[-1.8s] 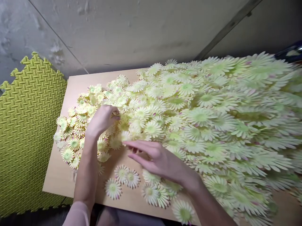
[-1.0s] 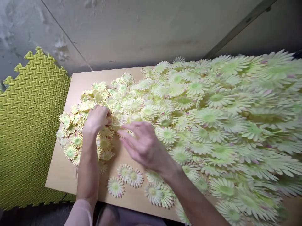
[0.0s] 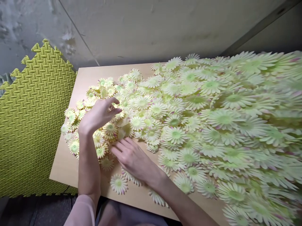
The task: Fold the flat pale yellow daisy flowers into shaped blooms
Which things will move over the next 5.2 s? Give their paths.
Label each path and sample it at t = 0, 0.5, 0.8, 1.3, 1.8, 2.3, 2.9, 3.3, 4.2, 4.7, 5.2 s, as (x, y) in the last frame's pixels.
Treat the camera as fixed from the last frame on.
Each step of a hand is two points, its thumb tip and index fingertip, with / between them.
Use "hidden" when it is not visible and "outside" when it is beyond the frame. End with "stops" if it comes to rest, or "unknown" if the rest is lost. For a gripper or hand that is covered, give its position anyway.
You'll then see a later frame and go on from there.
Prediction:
left hand: (120, 111)/(119, 106) (126, 117)/(131, 115) (119, 124)/(133, 116) (120, 117)/(125, 109) (119, 114)/(121, 107) (116, 111)/(117, 104) (109, 110)/(109, 104) (97, 119)/(98, 113) (147, 101)/(151, 98) (170, 111)/(164, 95) (167, 114)/(161, 96)
right hand: (118, 152)/(114, 151) (116, 157)/(110, 158) (115, 156)/(117, 153) (106, 159)/(98, 156) (105, 154)/(99, 149) (125, 127)/(124, 114) (103, 163)/(98, 159) (105, 159)/(100, 159) (165, 104)/(168, 101) (173, 97)/(167, 99) (168, 103)/(166, 98)

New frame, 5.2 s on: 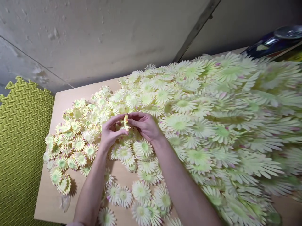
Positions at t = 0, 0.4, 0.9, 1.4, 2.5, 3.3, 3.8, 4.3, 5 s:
left hand: (130, 132)/(124, 115) (125, 125)/(124, 115) (127, 126)/(126, 113) (124, 123)/(125, 116) (121, 122)/(124, 117) (121, 121)/(124, 116) (121, 119)/(123, 117) (121, 119)/(121, 120) (119, 119)/(118, 122)
right hand: (128, 122)/(129, 116) (128, 120)/(130, 117) (127, 122)/(128, 118) (128, 123)/(128, 120) (127, 124)/(126, 120) (127, 123)/(126, 120) (125, 122)/(123, 121) (125, 122)/(123, 120) (123, 124)/(122, 123)

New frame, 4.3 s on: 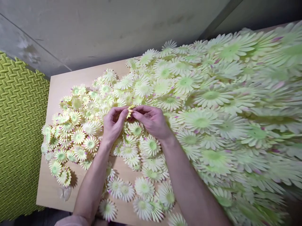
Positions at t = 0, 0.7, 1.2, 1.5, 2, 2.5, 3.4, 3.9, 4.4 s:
small stack of pale yellow daisy flowers: (130, 112) (126, 113) (125, 111) (120, 108) (130, 108) (131, 109) stops
left hand: (129, 111)/(128, 112) (126, 111)/(123, 114) (120, 109)/(116, 117) (115, 106)/(114, 113) (129, 112)/(124, 115) (129, 113)/(126, 116) stops
right hand: (132, 115)/(130, 112) (130, 116)/(128, 115) (137, 115)/(135, 117) (175, 100)/(162, 113) (133, 115)/(133, 117) (131, 116)/(131, 114) stops

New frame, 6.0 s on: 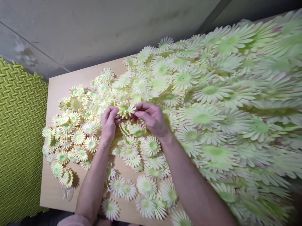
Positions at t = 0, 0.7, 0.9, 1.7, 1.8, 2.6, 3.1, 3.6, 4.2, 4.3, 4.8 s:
flat pale yellow daisy flower: hidden (143, 119) (136, 125) stops
left hand: (118, 108)/(118, 115) (117, 107)/(117, 111) (119, 108)/(121, 111) (125, 110)/(124, 108) (125, 110)/(125, 108) (125, 110)/(125, 108) (126, 110)/(126, 108) (126, 110)/(126, 108) (126, 110)/(126, 108) (126, 110)/(126, 108) (130, 114)/(128, 108)
right hand: (133, 114)/(133, 114) (142, 105)/(145, 107) (130, 115)/(131, 114) (129, 117)/(130, 119) (129, 117)/(129, 118) (130, 116)/(130, 117) (130, 116)/(130, 117) (129, 116)/(129, 118) (130, 116)/(130, 118) (130, 116)/(130, 118) (130, 115)/(128, 115)

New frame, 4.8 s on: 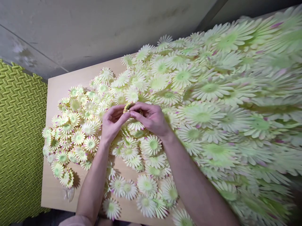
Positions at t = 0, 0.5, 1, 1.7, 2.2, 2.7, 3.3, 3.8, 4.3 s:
left hand: (130, 114)/(128, 108) (127, 111)/(125, 108) (127, 112)/(125, 109) (116, 107)/(115, 112) (115, 108)/(119, 107) (127, 111)/(126, 108) (125, 111)/(126, 108) (117, 108)/(119, 114) (115, 107)/(117, 113)
right hand: (130, 115)/(128, 114) (129, 114)/(129, 116) (129, 115)/(129, 117) (138, 108)/(140, 115) (133, 113)/(137, 119) (130, 116)/(128, 113) (130, 116)/(127, 113) (134, 111)/(132, 113) (149, 101)/(150, 115)

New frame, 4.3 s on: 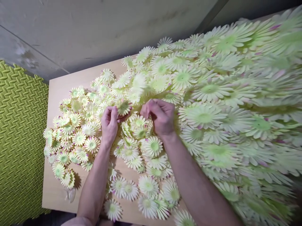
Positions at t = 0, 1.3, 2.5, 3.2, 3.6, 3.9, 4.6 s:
small stack of pale yellow daisy flowers: (124, 107) (128, 111) (129, 112) (128, 113) (128, 113) (128, 113) (126, 114)
flat pale yellow daisy flower: (138, 87) (121, 88) stops
left hand: (116, 108)/(118, 114) (126, 112)/(127, 111) (128, 114)/(128, 108) (125, 112)/(127, 111) (126, 112)/(127, 111) (126, 112)/(127, 111) (124, 110)/(124, 114)
right hand: (151, 101)/(151, 115) (130, 116)/(129, 114) stops

